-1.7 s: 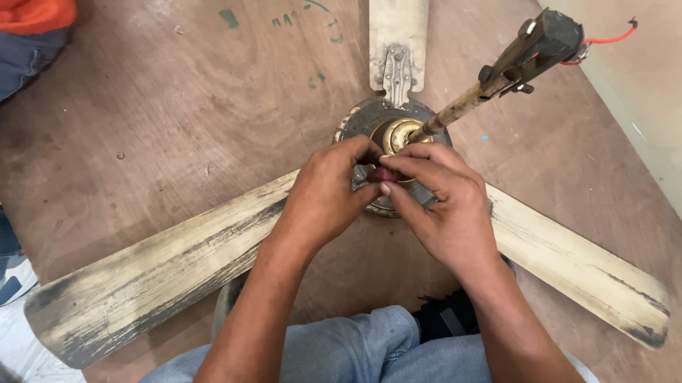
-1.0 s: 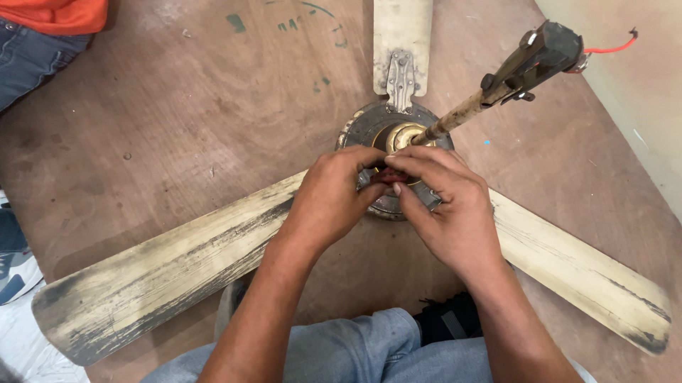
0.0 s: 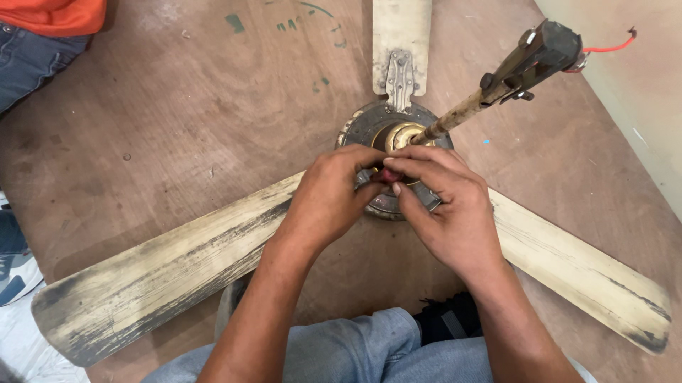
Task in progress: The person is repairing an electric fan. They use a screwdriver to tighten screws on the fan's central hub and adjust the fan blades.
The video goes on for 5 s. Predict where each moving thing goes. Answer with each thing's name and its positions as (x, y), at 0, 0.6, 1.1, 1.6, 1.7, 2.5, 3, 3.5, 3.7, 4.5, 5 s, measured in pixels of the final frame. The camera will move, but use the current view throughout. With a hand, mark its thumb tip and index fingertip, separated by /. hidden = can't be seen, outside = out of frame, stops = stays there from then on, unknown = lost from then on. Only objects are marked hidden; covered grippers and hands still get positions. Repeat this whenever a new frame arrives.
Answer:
left hand: (381, 188)/(387, 159) (382, 189)/(383, 158) (385, 182)/(389, 157) (381, 173)/(388, 147) (380, 174)/(386, 148) (376, 174)/(384, 152) (375, 174)/(382, 151) (376, 173)/(382, 148) (376, 173)/(379, 148) (370, 171)/(370, 148) (363, 161)/(363, 134)
right hand: (397, 188)/(391, 159) (394, 189)/(391, 159) (397, 183)/(392, 156) (398, 177)/(390, 149) (397, 178)/(389, 151) (391, 178)/(387, 149) (392, 176)/(386, 150) (386, 173)/(388, 149) (386, 171)/(388, 150) (379, 171)/(379, 154) (368, 153)/(368, 136)

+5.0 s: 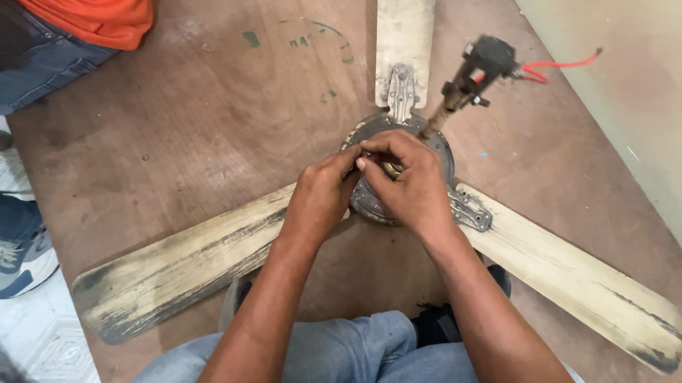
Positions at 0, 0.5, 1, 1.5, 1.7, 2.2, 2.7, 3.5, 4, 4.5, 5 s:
left hand: (361, 169)/(361, 145) (358, 167)/(357, 150) (349, 168)/(356, 152) (349, 164)/(347, 155) (344, 162)/(340, 145) (364, 180)/(370, 147) (369, 170)/(374, 142) (370, 172)/(368, 148) (366, 174)/(373, 145) (368, 175)/(370, 148) (370, 177)/(370, 150)
right hand: (365, 162)/(365, 146) (364, 96)/(344, 120) (365, 101)/(353, 126) (350, 99)/(342, 132) (334, 104)/(326, 126) (362, 166)/(374, 150) (373, 159)/(381, 148) (375, 166)/(378, 143) stops

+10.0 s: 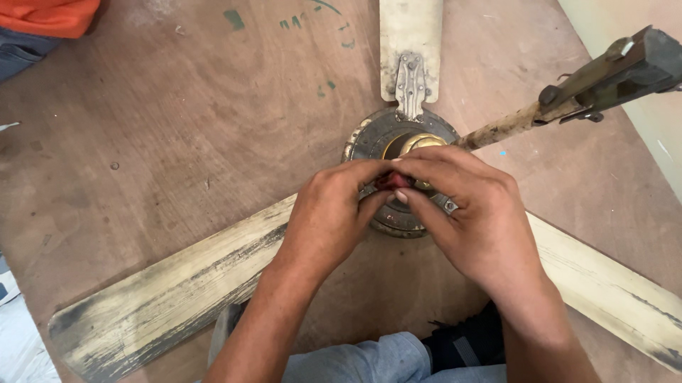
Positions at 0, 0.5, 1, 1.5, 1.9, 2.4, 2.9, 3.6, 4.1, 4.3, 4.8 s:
left hand: (391, 196)/(395, 167) (390, 194)/(389, 164) (391, 195)/(392, 159) (389, 190)/(390, 162) (389, 192)/(390, 162) (390, 197)/(390, 165) (387, 194)/(393, 164) (392, 196)/(396, 161) (387, 193)/(389, 158) (385, 199)/(382, 162) (385, 198)/(383, 159)

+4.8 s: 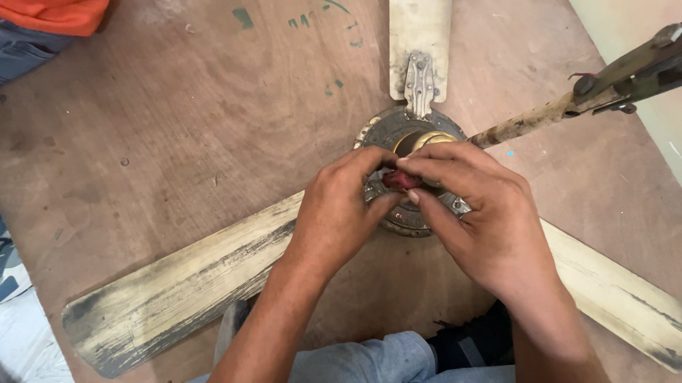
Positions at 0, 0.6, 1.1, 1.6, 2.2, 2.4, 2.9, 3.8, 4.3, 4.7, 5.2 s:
small red-handled screwdriver: (400, 180) (405, 178) (407, 178) (408, 175) (403, 176) (405, 176) (402, 180) (400, 179) (418, 217) (426, 279) (431, 294)
left hand: (395, 199)/(393, 160) (397, 195)/(400, 163) (395, 193)/(397, 159) (395, 190)/(395, 160) (397, 193)/(397, 157) (396, 189)/(399, 162) (392, 191)/(392, 158) (394, 196)/(395, 162) (406, 237)/(408, 209) (411, 298)/(414, 272) (422, 320)/(423, 290)
right hand: (413, 197)/(405, 163) (412, 201)/(406, 161) (417, 196)/(408, 156) (414, 190)/(413, 150) (415, 190)/(405, 155) (412, 190)/(405, 154) (413, 197)/(404, 160) (409, 194)/(403, 156) (429, 240)/(427, 200) (419, 298)/(424, 257) (433, 308)/(438, 268)

